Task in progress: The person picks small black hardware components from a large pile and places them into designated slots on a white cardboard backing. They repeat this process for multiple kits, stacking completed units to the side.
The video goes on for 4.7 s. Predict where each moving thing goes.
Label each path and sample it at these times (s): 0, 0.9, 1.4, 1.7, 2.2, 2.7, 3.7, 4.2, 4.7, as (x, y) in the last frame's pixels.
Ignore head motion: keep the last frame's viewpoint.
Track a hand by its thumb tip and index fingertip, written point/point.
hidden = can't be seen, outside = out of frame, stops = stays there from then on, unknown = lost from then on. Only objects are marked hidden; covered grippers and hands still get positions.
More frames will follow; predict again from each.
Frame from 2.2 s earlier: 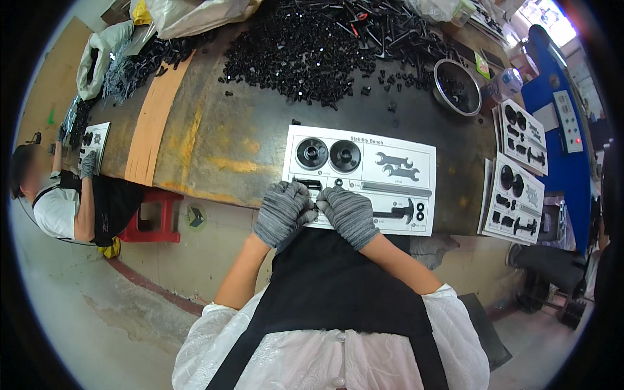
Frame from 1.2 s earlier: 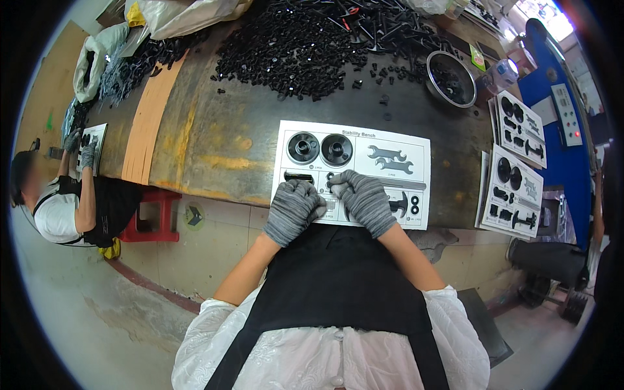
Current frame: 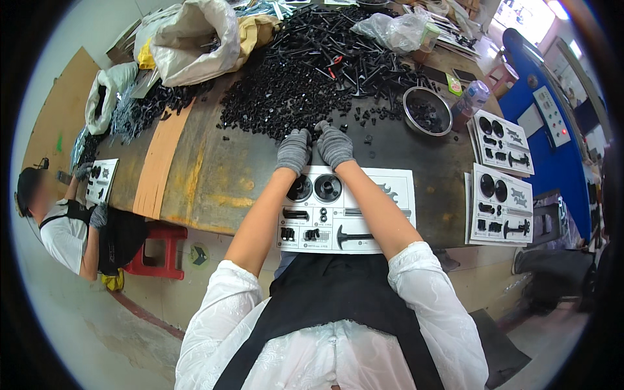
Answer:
white cardboard hardware kit card: (347, 209) (347, 209) (347, 209) (347, 209) (347, 209) (347, 209) (347, 209) (347, 209) (370, 209)
bunch of small black bolts: (312, 235) (314, 236) (316, 236) (316, 236) (315, 235) (315, 235) (322, 241) (515, 185) (515, 185)
left hand: (307, 148)/(306, 139) (325, 240)/(317, 223) (324, 244)/(313, 224) (321, 244)/(315, 225) (300, 178)/(304, 166) (309, 191)/(305, 183) (322, 248)/(315, 228) (268, 224)/(263, 225) (319, 256)/(318, 258)
right hand: (321, 139)/(321, 129) (304, 149)/(301, 141) (326, 225)/(328, 221) (322, 233)/(326, 228) (324, 168)/(324, 159) (330, 178)/(329, 173) (329, 235)/(332, 230) (327, 264)/(336, 276) (352, 266)/(347, 267)

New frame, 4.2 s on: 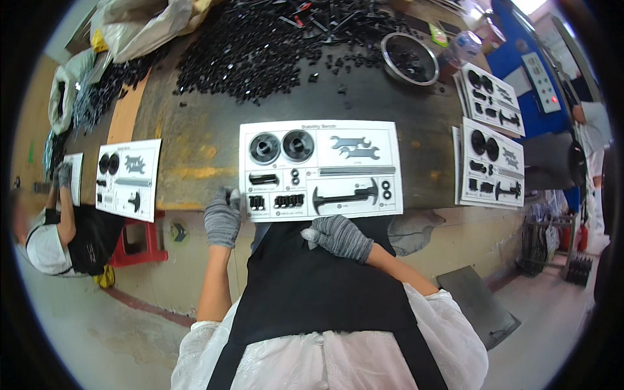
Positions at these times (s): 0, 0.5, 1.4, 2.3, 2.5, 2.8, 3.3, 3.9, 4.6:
white cardboard hardware kit card: (321, 170) (349, 166) (382, 178) (395, 155) (438, 155) (483, 165) (475, 169) (492, 163) (497, 162)
white cardboard hardware kit card: (128, 177) (128, 177) (128, 177) (128, 177) (128, 177) (128, 177) (128, 177) (117, 183) (156, 180)
left hand: (236, 192)/(232, 194) (294, 224)/(294, 225) (367, 104)/(362, 92) (317, 89)/(316, 86) (389, 122)/(383, 118) (461, 168)/(455, 164) (462, 176)/(459, 176) (113, 201)/(116, 203) (163, 211)/(154, 206)
right hand: (304, 233)/(316, 245) (333, 231)/(328, 232) (427, 236)/(417, 227) (475, 210)/(460, 186) (502, 182)/(496, 171) (524, 168)/(522, 158) (515, 167)/(515, 158) (518, 180)/(520, 172) (231, 231)/(222, 226)

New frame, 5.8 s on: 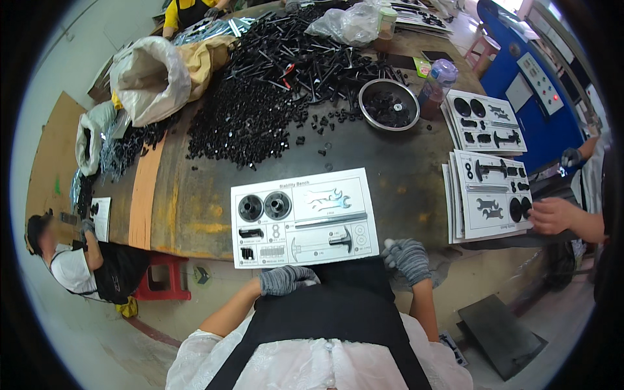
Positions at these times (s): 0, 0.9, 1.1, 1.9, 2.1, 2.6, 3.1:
black T-handle bolt: hidden hidden (310, 144) (324, 243) (327, 244) (312, 246) (312, 246)
left hand: (312, 285)/(316, 283) (330, 105)/(328, 103) (319, 133)/(324, 131) (320, 252)/(316, 242) (322, 251)/(320, 242) (298, 236)/(297, 221) (230, 235)/(229, 228)
right hand: (388, 241)/(384, 253) (396, 223)/(396, 228) (398, 223)/(400, 229) (346, 237)/(345, 231) (347, 238)/(346, 231) (375, 157)/(373, 149) (382, 117)/(387, 107)

